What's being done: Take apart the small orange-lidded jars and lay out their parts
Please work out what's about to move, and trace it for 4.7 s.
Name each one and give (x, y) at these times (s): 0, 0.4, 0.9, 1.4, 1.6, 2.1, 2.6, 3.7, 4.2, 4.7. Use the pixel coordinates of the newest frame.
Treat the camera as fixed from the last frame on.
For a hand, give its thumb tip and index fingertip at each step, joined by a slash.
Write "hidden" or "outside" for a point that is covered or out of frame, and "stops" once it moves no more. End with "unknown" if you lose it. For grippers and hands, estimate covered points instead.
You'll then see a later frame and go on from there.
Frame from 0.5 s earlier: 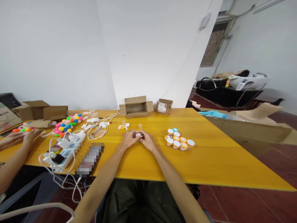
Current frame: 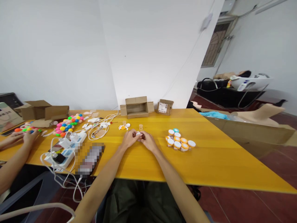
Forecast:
white round lid: (138, 134) (134, 130) (131, 129) (135, 129) (138, 131) (147, 129) (147, 132) stops
left hand: (141, 134)/(137, 137) (136, 128)/(134, 132) (130, 126)/(132, 131) (136, 129)/(136, 131) (139, 132)/(138, 131) (139, 135)/(139, 134) (139, 141)/(139, 139) (142, 143)/(138, 142) stops
right hand: (137, 140)/(136, 135) (137, 141)/(136, 136) (137, 141)/(136, 138) (134, 141)/(136, 138) (139, 135)/(138, 131) (146, 132)/(144, 131) (147, 134)/(144, 134) (139, 141)/(139, 141) stops

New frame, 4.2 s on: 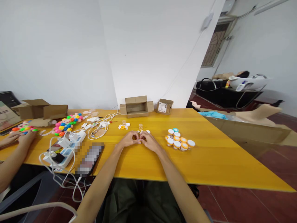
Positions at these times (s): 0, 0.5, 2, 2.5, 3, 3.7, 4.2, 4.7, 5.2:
orange lid ring: (139, 141) (139, 140) (138, 140) (138, 140) (139, 139) (138, 135) stops
left hand: (142, 143)/(138, 142) (142, 143)/(138, 142) (140, 143)/(137, 141) (139, 143)/(138, 140) (140, 142)/(138, 138) (140, 137)/(137, 136) stops
right hand: (140, 140)/(139, 141) (140, 140)/(139, 141) (141, 139)/(139, 141) (149, 131)/(146, 131) (149, 135)/(146, 134) (148, 127)/(149, 131) (152, 125)/(150, 129) stops

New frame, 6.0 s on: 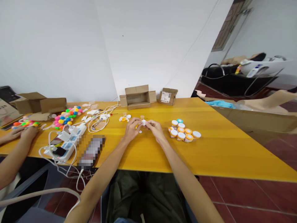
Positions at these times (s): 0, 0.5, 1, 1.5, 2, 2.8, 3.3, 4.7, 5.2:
right hand: (144, 122)/(144, 125) (143, 123)/(144, 127) (143, 123)/(143, 125) (144, 122)/(143, 124) (141, 131)/(138, 131) (144, 128)/(141, 128) (141, 128)/(142, 126) (140, 125)/(144, 125) (141, 125)/(143, 125)

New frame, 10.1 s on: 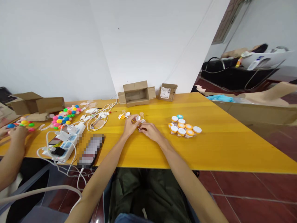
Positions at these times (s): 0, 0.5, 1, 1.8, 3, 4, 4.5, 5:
white round lid: (138, 118) (140, 120) (146, 120) (148, 123) hidden hidden hidden hidden
left hand: (140, 120)/(140, 117) (141, 123)/(142, 117) (141, 123)/(142, 120) (139, 125)/(138, 126) (140, 126)/(137, 127) (137, 124)/(137, 124) (139, 122)/(136, 122) (140, 122)/(139, 123)
right hand: (139, 131)/(137, 132) (142, 123)/(141, 125) (147, 120)/(146, 120) (146, 123)/(144, 123) (141, 127)/(137, 127) (138, 127)/(137, 127) (141, 124)/(140, 125) (145, 122)/(143, 123)

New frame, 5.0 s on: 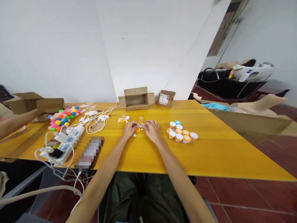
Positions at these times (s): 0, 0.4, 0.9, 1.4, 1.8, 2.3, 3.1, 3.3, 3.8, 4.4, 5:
white round lid: hidden (146, 127) (145, 127) (144, 127) (145, 127) (144, 125) (142, 118) stops
left hand: (140, 126)/(139, 127) (138, 127)/(138, 126) (138, 126)/(138, 125) (144, 140)/(140, 119) (149, 133)/(145, 119) (146, 127)/(146, 124) (144, 119)/(144, 118) (144, 118)/(143, 118) (145, 118)/(143, 115) (140, 111)/(141, 110) (139, 114)/(141, 110)
right hand: (144, 127)/(142, 127) (145, 128)/(143, 129) (146, 126)/(142, 126) (146, 120)/(143, 123) (147, 117)/(141, 118) (156, 117)/(148, 119) (142, 134)/(140, 132) (138, 137)/(139, 131) (138, 130)/(139, 124) (137, 126)/(139, 121) (138, 127)/(141, 122)

